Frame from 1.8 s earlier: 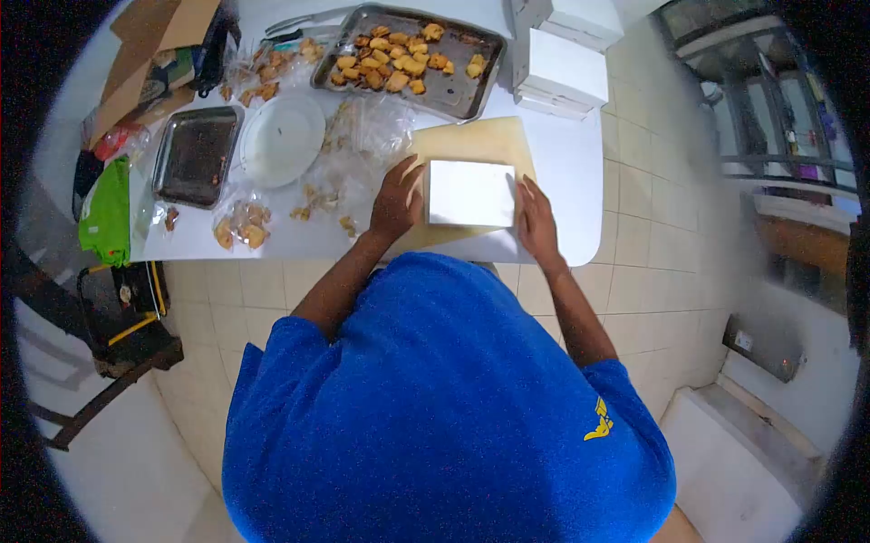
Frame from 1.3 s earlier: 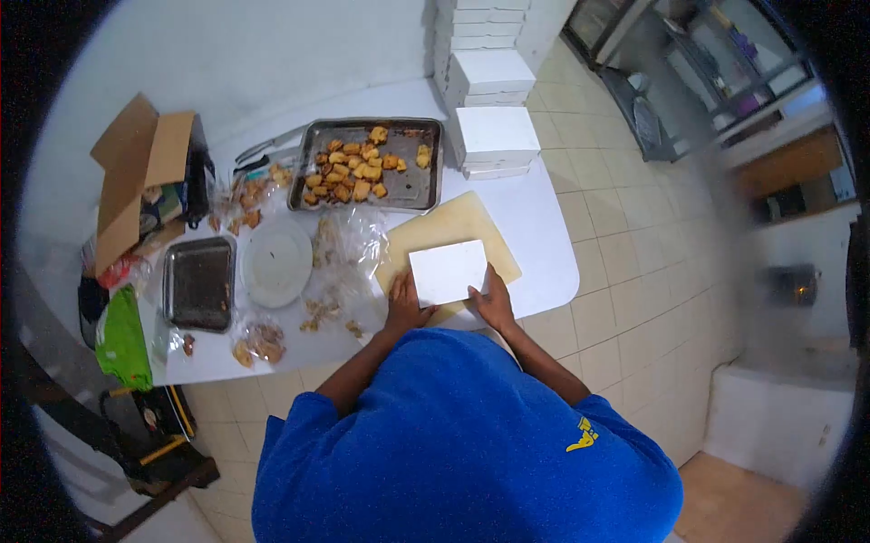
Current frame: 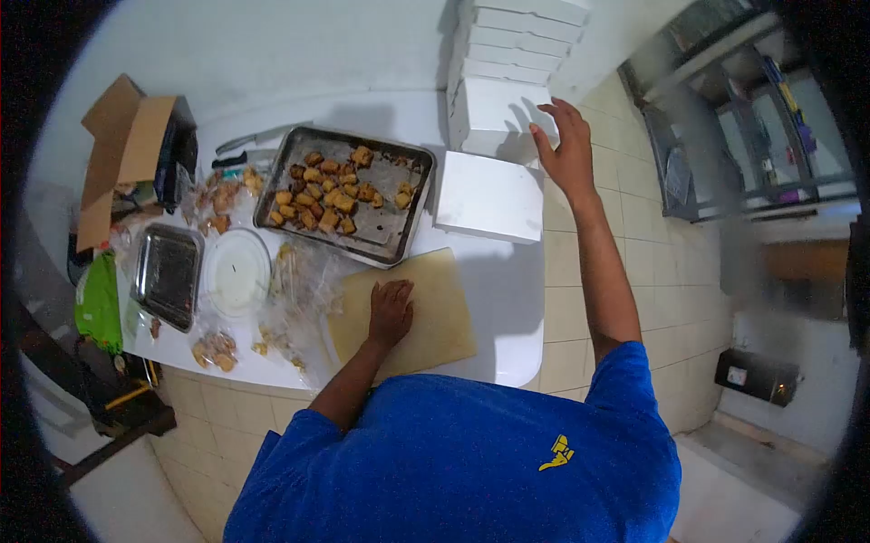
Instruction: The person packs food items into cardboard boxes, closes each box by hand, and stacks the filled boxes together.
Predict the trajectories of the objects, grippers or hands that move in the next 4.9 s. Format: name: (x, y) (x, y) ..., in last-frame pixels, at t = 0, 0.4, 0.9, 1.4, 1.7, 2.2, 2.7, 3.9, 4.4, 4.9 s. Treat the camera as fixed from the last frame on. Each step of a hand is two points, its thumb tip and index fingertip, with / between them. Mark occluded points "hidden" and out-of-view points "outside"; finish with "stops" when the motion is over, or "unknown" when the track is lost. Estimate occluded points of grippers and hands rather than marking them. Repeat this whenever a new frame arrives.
right hand: (536, 127)/(544, 109) (501, 124)/(499, 109) (460, 144)/(460, 118) (459, 149)/(458, 123) (457, 160)/(457, 136) (442, 156)/(453, 139) (442, 11)/outside (491, 37)/outside (487, 49)/outside (470, 96)/(482, 70)

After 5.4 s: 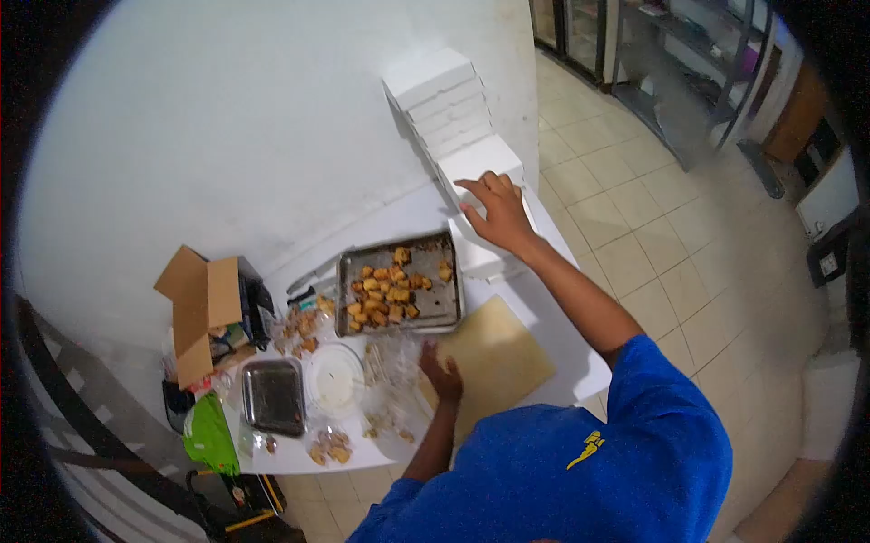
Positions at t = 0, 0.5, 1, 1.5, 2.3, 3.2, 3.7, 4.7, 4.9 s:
small clear plastic bag of fried food: (337, 447) (337, 447) (337, 447) (337, 447) (337, 447) (335, 449) (346, 438) (365, 435) (362, 434)
left hand: (450, 358)/(434, 343) (425, 385)/(420, 382) (435, 362)/(438, 356) (435, 369)/(437, 365) (422, 377)/(424, 375) (332, 464)/(320, 463) (311, 433)/(309, 429) (333, 436)/(333, 434) (326, 427)/(325, 426)
right hand: (467, 209)/(460, 185) (567, 345)/(562, 343) (565, 339)/(541, 335) (559, 339)/(540, 337) (529, 344)/(512, 343) (450, 404)/(449, 402) (321, 431)/(316, 419) (352, 435)/(352, 432) (352, 433)/(351, 424)

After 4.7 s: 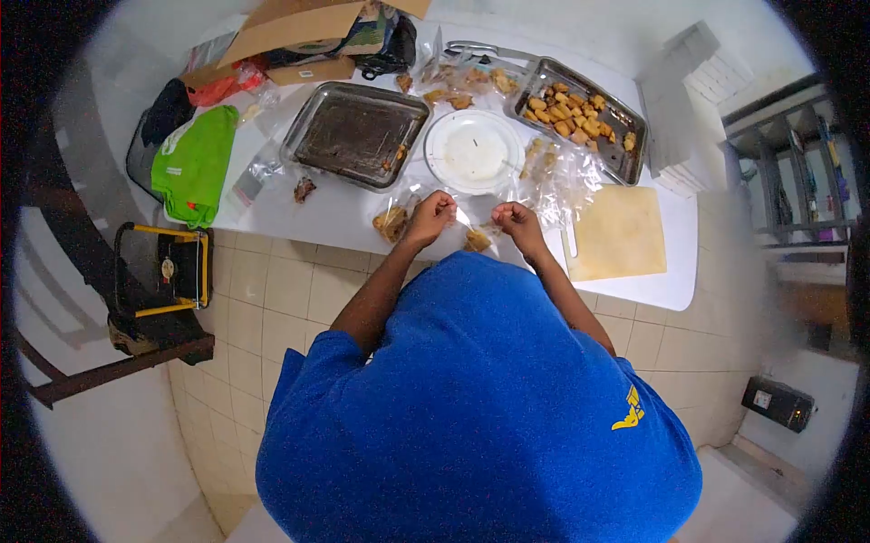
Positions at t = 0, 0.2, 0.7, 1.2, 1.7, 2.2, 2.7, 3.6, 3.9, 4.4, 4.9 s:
small clear plastic bag of fried food: (474, 229) (476, 226) (476, 220) (479, 220) (480, 218) (478, 222) (487, 221) (483, 202) (505, 213) (505, 234) (508, 221)
left hand: (453, 208)/(452, 205) (458, 192)/(456, 189) (471, 196)/(476, 187) (479, 195)/(483, 195) (466, 184)/(469, 170) (478, 243)/(459, 216) (478, 233)/(476, 217) (474, 196)/(476, 191) (496, 209)/(495, 186) (497, 233)/(494, 200) (506, 193)/(503, 191)
right hand: (496, 216)/(494, 213) (502, 213)/(501, 203) (516, 212)/(521, 190) (498, 199)/(497, 196) (506, 206)/(508, 196) (522, 256)/(518, 252) (516, 260)/(512, 256) (513, 254)/(511, 246) (516, 254)/(519, 235) (516, 222)/(515, 217) (530, 218)/(526, 211)

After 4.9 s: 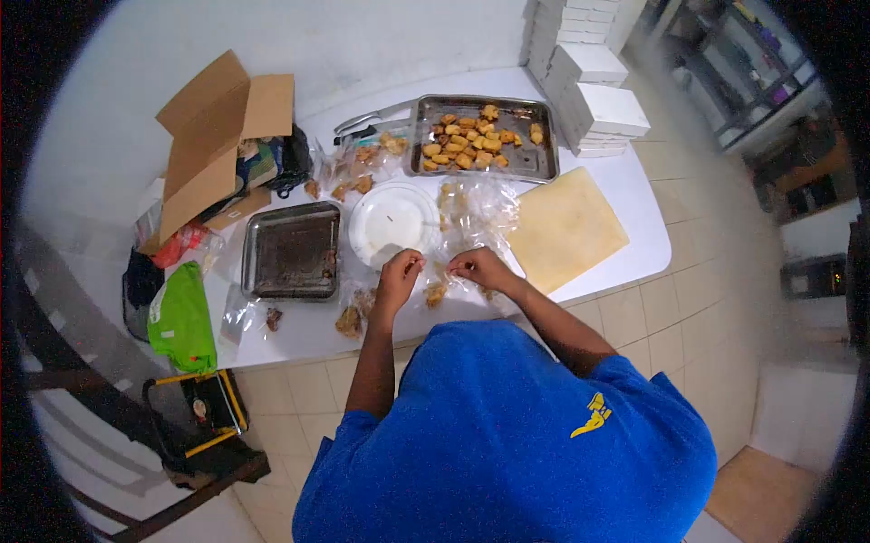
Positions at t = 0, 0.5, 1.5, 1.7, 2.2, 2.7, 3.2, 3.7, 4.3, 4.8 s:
white cardboard food box: (593, 62) (593, 62) (593, 62) (593, 62) (593, 62) (593, 62) (586, 62) (630, 46) (552, 243) (555, 240)
left hand: (421, 263)/(419, 261) (403, 249)/(405, 247) (402, 262)/(405, 257) (405, 267)/(408, 259) (417, 264)/(408, 258) (424, 289)/(426, 281) (421, 293)/(422, 287) (419, 294)/(417, 288) (431, 307)/(428, 306) (434, 307)/(431, 305)
right hand: (457, 271)/(451, 266) (439, 239)/(434, 234) (439, 246)/(432, 245) (434, 246)/(428, 242) (433, 254)/(428, 251) (607, 59)/(617, 52) (612, 66)/(612, 71) (662, 73)/(655, 69) (585, 237)/(578, 225) (581, 260)/(566, 211)

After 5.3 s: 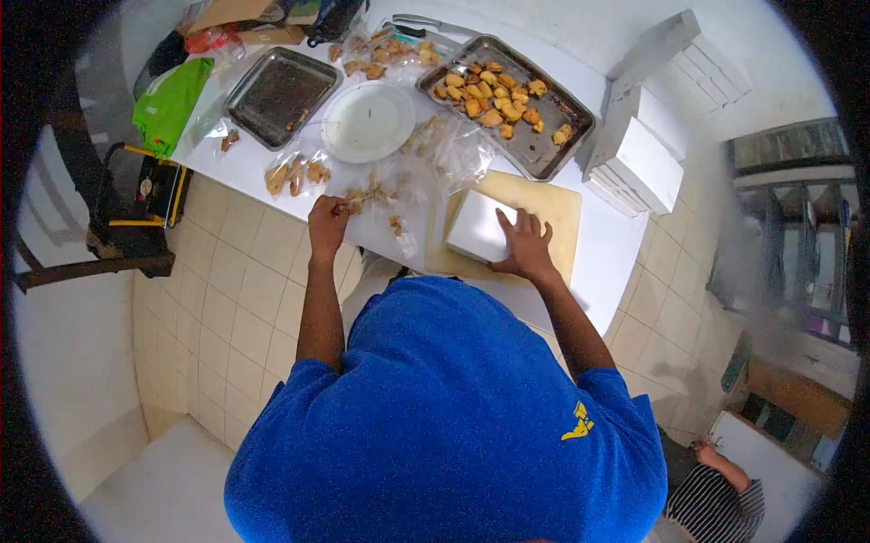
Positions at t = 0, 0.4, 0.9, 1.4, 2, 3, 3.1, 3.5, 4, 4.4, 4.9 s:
white cardboard food box: (487, 228) (497, 232) (507, 213) (504, 222) (503, 221) (499, 229) (502, 229) (498, 231) (498, 225) (493, 224) (491, 234)
small clear plastic bag of fried food: (356, 202) (348, 204) (352, 202) (354, 201) (454, 226) (482, 243) (481, 241) (484, 242) (484, 244) (481, 237) (476, 239)
left hand: (346, 207)/(344, 203) (334, 209)/(331, 206) (329, 186)/(326, 183) (335, 183)/(333, 180) (433, 192)/(429, 189) (471, 224)/(473, 212) (468, 223)/(470, 208) (471, 225)/(463, 212) (476, 230)/(467, 214) (471, 222)/(469, 207) (457, 202)/(474, 190)
right hand: (493, 270)/(501, 211) (523, 213)/(522, 195) (535, 194)/(544, 167) (537, 173)/(531, 161) (536, 177)/(531, 165) (526, 198)/(526, 180) (527, 199)/(528, 180) (524, 198)/(528, 178) (534, 203)/(555, 183) (533, 230)/(549, 212) (532, 252)/(538, 229)

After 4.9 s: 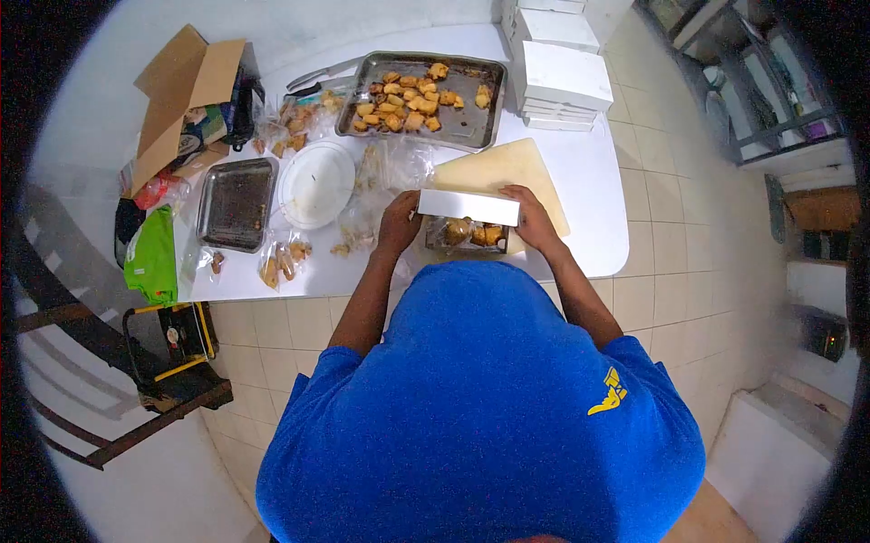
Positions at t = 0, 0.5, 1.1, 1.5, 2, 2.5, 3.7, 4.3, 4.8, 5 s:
white cardboard food box: (565, 75) (565, 75) (565, 75) (565, 75) (565, 75) (565, 75) (566, 77) (457, 39) (470, 31) (472, 36)
white cardboard food box: (468, 220) (468, 222) (468, 224) (468, 221) (469, 222) (468, 222) (558, 219) (537, 218) (531, 204) (530, 205)
left hand: (419, 210)/(426, 191) (414, 217)/(424, 202) (413, 226)/(425, 207) (455, 237)/(456, 211) (457, 242)/(445, 209) (457, 248)/(436, 210) (555, 72)/(530, 76) (423, 30)/(427, 43) (452, 23)/(443, 35) (456, 35)/(437, 36)
right hand: (511, 215)/(503, 192) (513, 222)/(499, 196) (520, 223)/(497, 203) (478, 247)/(477, 217) (479, 255)/(486, 218) (488, 256)/(494, 222) (588, 236)/(593, 231) (572, 228)/(577, 222) (564, 215)/(568, 209) (563, 216)/(567, 211)

